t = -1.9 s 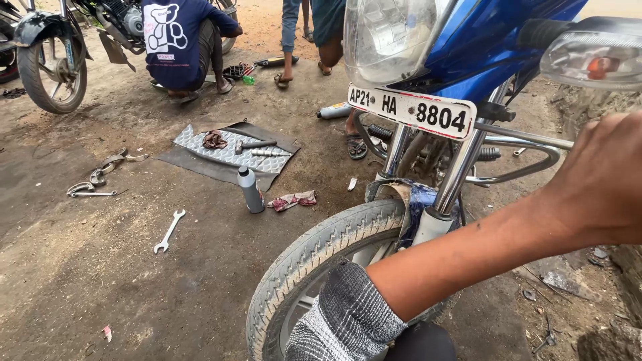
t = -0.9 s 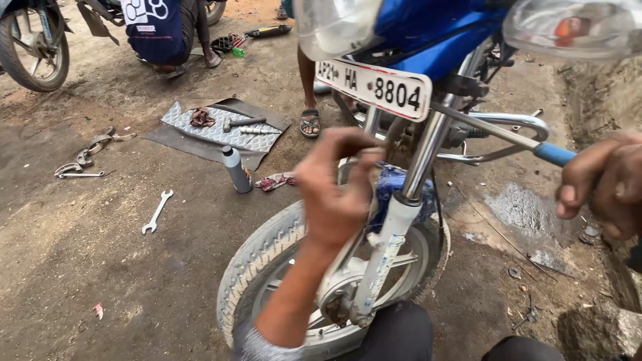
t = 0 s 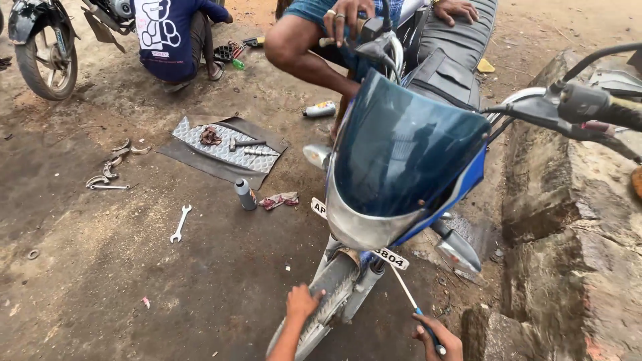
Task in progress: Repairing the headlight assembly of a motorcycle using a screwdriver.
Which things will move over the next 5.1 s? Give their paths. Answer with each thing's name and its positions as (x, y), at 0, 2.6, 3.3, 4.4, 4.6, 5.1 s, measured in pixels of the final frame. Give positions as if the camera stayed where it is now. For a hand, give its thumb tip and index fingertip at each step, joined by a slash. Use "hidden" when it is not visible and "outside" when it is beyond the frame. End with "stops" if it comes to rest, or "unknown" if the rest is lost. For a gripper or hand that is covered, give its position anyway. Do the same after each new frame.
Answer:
blue motorcycle: (401, 170) (412, 195) (412, 195) (433, 153) stops
left hand: (325, 292)/(306, 290) outside outside outside stops

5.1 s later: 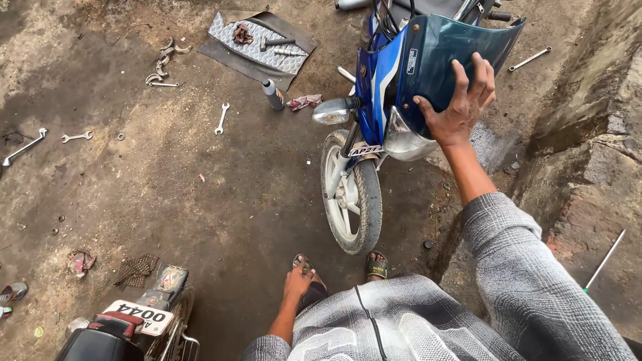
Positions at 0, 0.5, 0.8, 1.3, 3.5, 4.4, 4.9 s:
blue motorcycle: (406, 92) (405, 92) (400, 89) (401, 89) (429, 91) (433, 90) (446, 75)
left hand: (312, 271)/(306, 264) (341, 229)/(333, 216) (359, 153)/(357, 136) (353, 87)/(350, 83) (455, 128)/(464, 115) (473, 125)/(475, 114) unknown
right hand: (414, 96)/(458, 59) (414, 65)/(468, 15) (407, 64)/(464, 25) (406, 69)/(461, 29) (448, 126)/(450, 121) (450, 126)/(451, 125) (478, 128)/(484, 117)

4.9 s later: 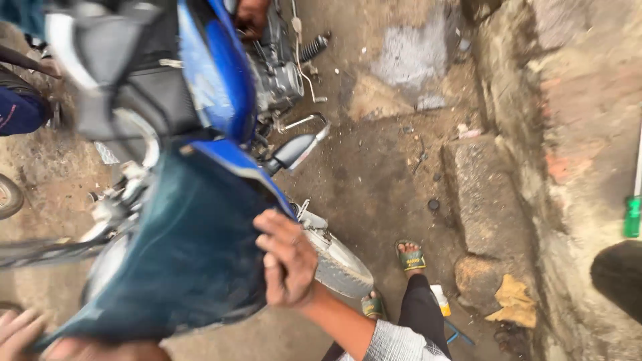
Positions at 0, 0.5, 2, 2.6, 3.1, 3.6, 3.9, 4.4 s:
blue motorcycle: (206, 180) (107, 300) (182, 275) (181, 273) (175, 271) stops
right hand: (272, 253)/(264, 239) (235, 284)/(243, 238) (191, 290)/(79, 279) (193, 284)/(84, 272) (190, 288)/(79, 271) (194, 286)/(87, 267) stops

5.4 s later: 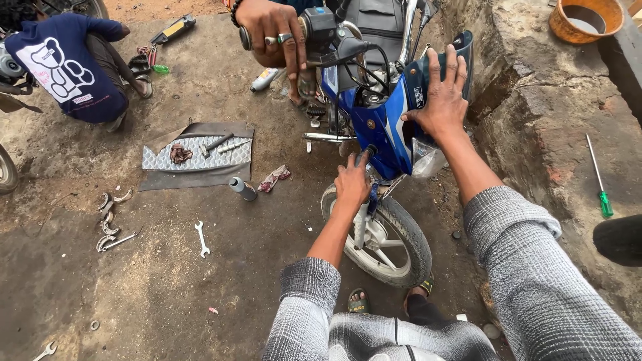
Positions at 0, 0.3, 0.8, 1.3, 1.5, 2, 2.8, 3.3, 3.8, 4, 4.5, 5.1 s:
blue motorcycle: (383, 119) (382, 120) (382, 119) (380, 120) (381, 122) (380, 118) (388, 118) (391, 139) stops
left hand: (365, 181)/(365, 152) (364, 181)/(365, 152) (366, 180)/(365, 151) (363, 183)/(365, 153) (365, 184)/(365, 154) (362, 181)/(364, 151) (366, 180)/(369, 149) (389, 304)/(389, 280) outside/(305, 349) (334, 351)/(328, 332) outside/(396, 358) outside/(391, 357)
right hand: (402, 121)/(430, 50) (402, 121)/(429, 50) (402, 121)/(429, 49) (401, 123)/(428, 52) (401, 123)/(428, 52) (404, 121)/(428, 47) outside (486, 332)/(468, 317) (474, 336)/(459, 328) outside outside outside

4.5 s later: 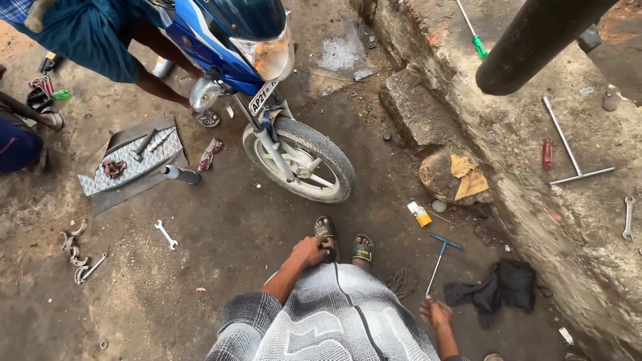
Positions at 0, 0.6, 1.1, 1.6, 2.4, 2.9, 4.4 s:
left hand: (328, 252)/(326, 239) (324, 252)/(322, 239) (332, 244)/(332, 231) (332, 246)/(330, 234) (307, 252)/(306, 240) (309, 257)/(305, 246) (310, 259)/(305, 246)
right hand: (426, 295)/(424, 298) (409, 249)/(409, 249) (451, 285)/(462, 287) (405, 285)/(406, 287) (405, 252)/(406, 254) (396, 253)/(399, 254) (397, 244)/(397, 245)

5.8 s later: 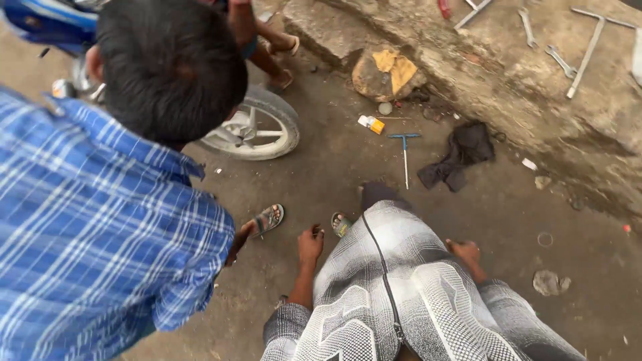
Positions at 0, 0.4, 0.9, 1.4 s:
left hand: (321, 229)/(317, 222) (344, 204)/(332, 204) (423, 134)/(417, 122) (434, 131)/(426, 129)
right hand: (444, 236)/(449, 241) (430, 146)/(430, 145) (440, 140)/(412, 150) (426, 119)/(439, 147)

